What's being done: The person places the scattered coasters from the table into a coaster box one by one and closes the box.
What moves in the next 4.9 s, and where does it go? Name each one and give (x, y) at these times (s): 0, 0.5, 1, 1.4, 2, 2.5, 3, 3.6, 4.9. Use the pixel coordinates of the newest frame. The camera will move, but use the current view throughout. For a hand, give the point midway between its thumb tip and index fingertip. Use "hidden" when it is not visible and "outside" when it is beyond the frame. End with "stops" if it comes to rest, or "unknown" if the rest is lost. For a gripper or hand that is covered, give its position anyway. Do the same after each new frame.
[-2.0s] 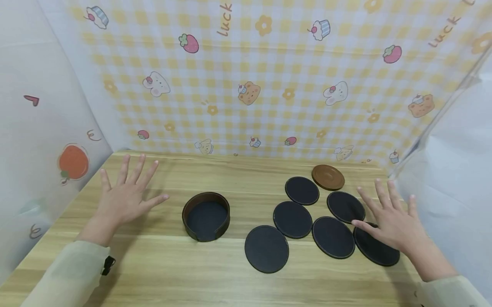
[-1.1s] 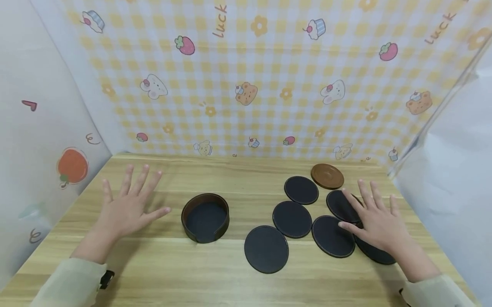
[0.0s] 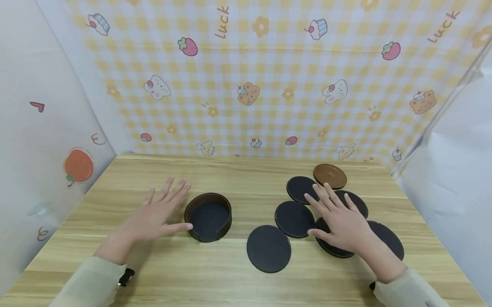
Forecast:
black round coaster: (269, 249) (269, 249) (269, 249) (269, 249) (268, 249) (267, 243) (254, 229) (234, 220) (206, 211)
left hand: (187, 205) (194, 210) (196, 213) stops
right hand: (305, 214) (280, 223) (266, 242) (265, 254) (264, 256) (263, 250) (251, 236) (230, 225) (202, 216)

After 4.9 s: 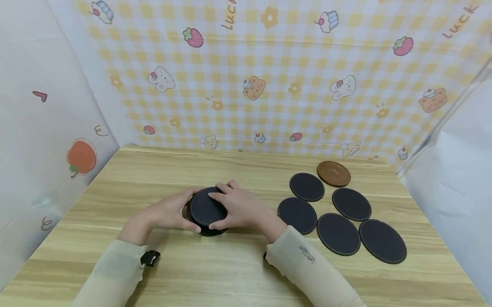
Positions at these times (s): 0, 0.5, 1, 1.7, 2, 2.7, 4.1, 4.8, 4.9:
black round coaster: (297, 216) (297, 216) (297, 216) (297, 216) (297, 216) (299, 217) (295, 217) (280, 215) (278, 214)
right hand: (205, 211) (205, 212) (220, 214) (267, 215) (288, 219) (294, 221) (289, 222) (275, 220) (272, 219)

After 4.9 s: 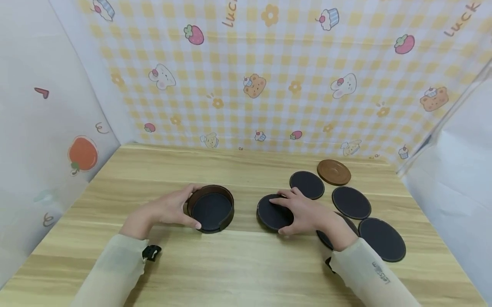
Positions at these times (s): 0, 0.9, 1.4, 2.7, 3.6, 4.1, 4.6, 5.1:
black round coaster: (277, 211) (252, 209) (231, 207) (207, 204) (209, 209) stops
right hand: (272, 217) (247, 215) (226, 212) (204, 209) (207, 210) (227, 209) (264, 211) (302, 219)

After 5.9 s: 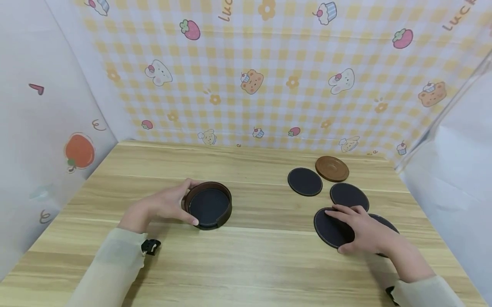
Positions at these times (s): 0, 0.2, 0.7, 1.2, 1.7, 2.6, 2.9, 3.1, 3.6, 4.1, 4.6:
black round coaster: (335, 229) (335, 228) (333, 228) (329, 225) (320, 221) (292, 214) (281, 210) (274, 208) (253, 205) (233, 205) (219, 203)
right hand: (329, 232) (329, 233) (327, 232) (323, 230) (315, 226) (287, 219) (276, 216) (269, 214) (248, 210) (228, 211) (213, 210)

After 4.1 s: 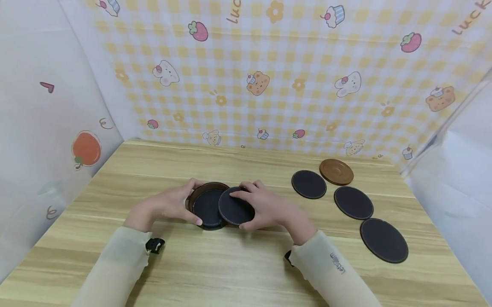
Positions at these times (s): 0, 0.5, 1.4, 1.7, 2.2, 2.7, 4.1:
black round coaster: (238, 206) (223, 203) (209, 201) (209, 201) (214, 206) stops
right hand: (232, 212) (217, 210) (205, 207) (205, 207) (215, 205) (236, 201) (301, 186)

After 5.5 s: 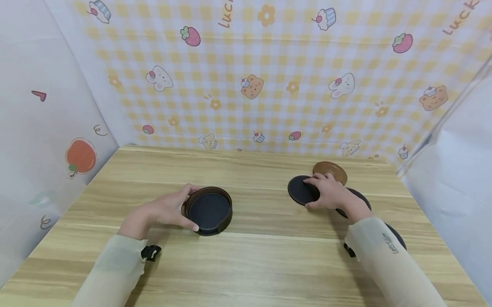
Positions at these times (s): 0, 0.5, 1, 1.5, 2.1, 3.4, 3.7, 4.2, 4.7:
black round coaster: (304, 190) (303, 190) (298, 193) (289, 193) (275, 194) (231, 199) (218, 202) (209, 204) (209, 206)
right hand: (303, 194) (302, 194) (296, 196) (288, 197) (273, 199) (229, 206) (216, 208) (208, 210) (206, 210)

